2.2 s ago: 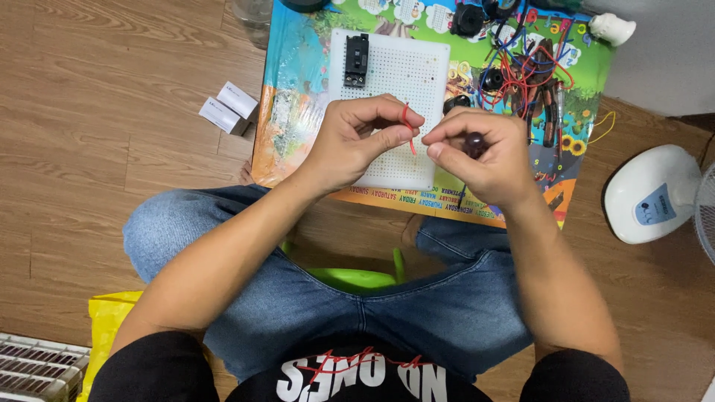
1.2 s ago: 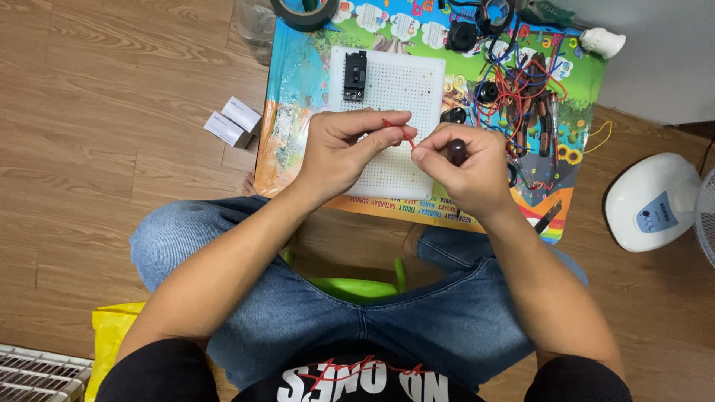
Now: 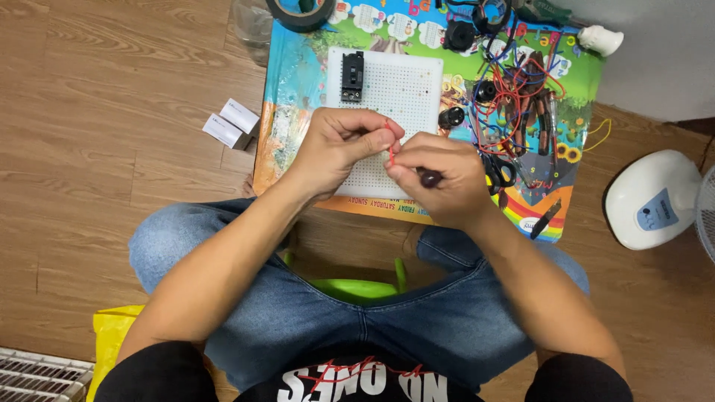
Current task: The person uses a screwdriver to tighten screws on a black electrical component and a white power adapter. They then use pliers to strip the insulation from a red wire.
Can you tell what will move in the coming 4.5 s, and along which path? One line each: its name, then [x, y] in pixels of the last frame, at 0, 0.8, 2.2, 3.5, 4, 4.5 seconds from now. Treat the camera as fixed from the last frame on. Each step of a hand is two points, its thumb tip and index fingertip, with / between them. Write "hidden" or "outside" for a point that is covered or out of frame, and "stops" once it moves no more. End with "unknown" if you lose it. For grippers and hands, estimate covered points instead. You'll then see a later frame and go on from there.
short red wire: [392, 146] [390, 127] [386, 130] stops
screwdriver with dark red handle: [430, 179] [433, 152] [420, 167] [427, 171] stops
left hand: [394, 135]/[399, 126] [389, 117]/[388, 115] [394, 122]/[392, 123] [390, 124]/[392, 116] [392, 126]/[391, 117] [392, 120]/[387, 109]
right hand: [391, 160]/[386, 171] [392, 142]/[394, 137] [389, 148]/[384, 153] [392, 149]/[390, 161] [389, 149]/[387, 168] [385, 154]/[387, 165]

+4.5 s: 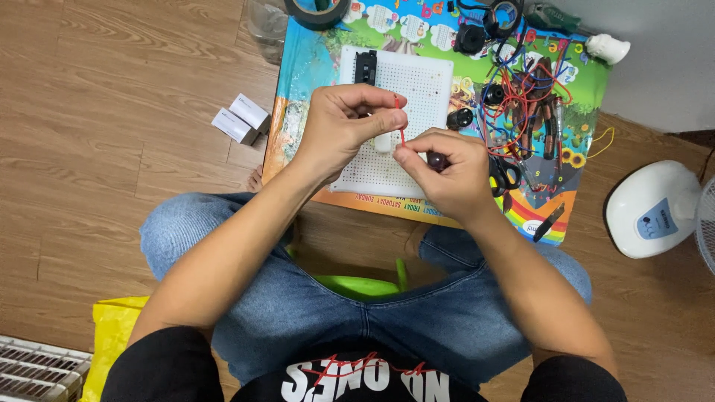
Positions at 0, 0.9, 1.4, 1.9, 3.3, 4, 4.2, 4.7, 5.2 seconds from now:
short red wire: [401, 125] [378, 159] [407, 155] [394, 120] hidden [395, 124] [398, 124] [406, 125] [413, 130]
screwdriver with dark red handle: [438, 162] [464, 157] [454, 172] [441, 161] [434, 157] [467, 144] [456, 164] stops
left hand: [408, 113]/[403, 102] [408, 141]/[413, 141] [404, 163]/[409, 163] [398, 106]/[402, 98] [408, 137]/[407, 141] [393, 127]/[398, 126] [394, 128]/[400, 124] [403, 133]/[408, 131] [408, 135]/[413, 135]
right hand: [398, 147]/[400, 158] [417, 143]/[420, 124] [414, 151]/[421, 157] [403, 151]/[400, 154] [415, 155]/[411, 152] [463, 147]/[469, 145] [449, 155]/[464, 144] [499, 170]/[507, 167] [492, 184]/[510, 180]

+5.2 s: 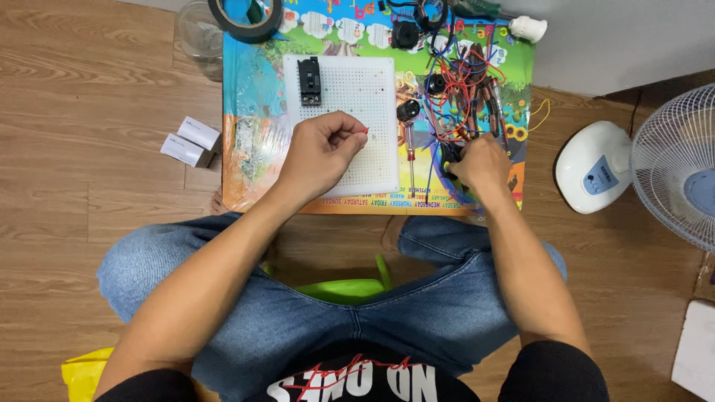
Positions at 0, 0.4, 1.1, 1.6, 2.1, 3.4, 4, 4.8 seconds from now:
short red wire: [364, 131] [363, 130] [437, 121] [485, 116] [474, 127] [439, 138] hidden hidden
black-handled scissors: [450, 156] [467, 174] [626, 155] [636, 169] [614, 182] [541, 192] [522, 183] [547, 191]
round black lamp socket: [408, 111] [408, 111] [416, 85] [427, 71] stops
left hand: [360, 137]/[365, 136] [364, 133]/[368, 130] [407, 89]/[405, 83] [480, 114]/[483, 119] [473, 130]/[473, 139] [439, 140]/[441, 135] [450, 151]/[455, 155] [449, 153]/[457, 162]
right hand: [449, 170]/[465, 163] [472, 179]/[480, 183] [505, 165]/[505, 168] [496, 176]/[489, 189] [482, 178]/[483, 194] [446, 182]/[458, 171] [423, 203]/[460, 179] [426, 195]/[464, 182]

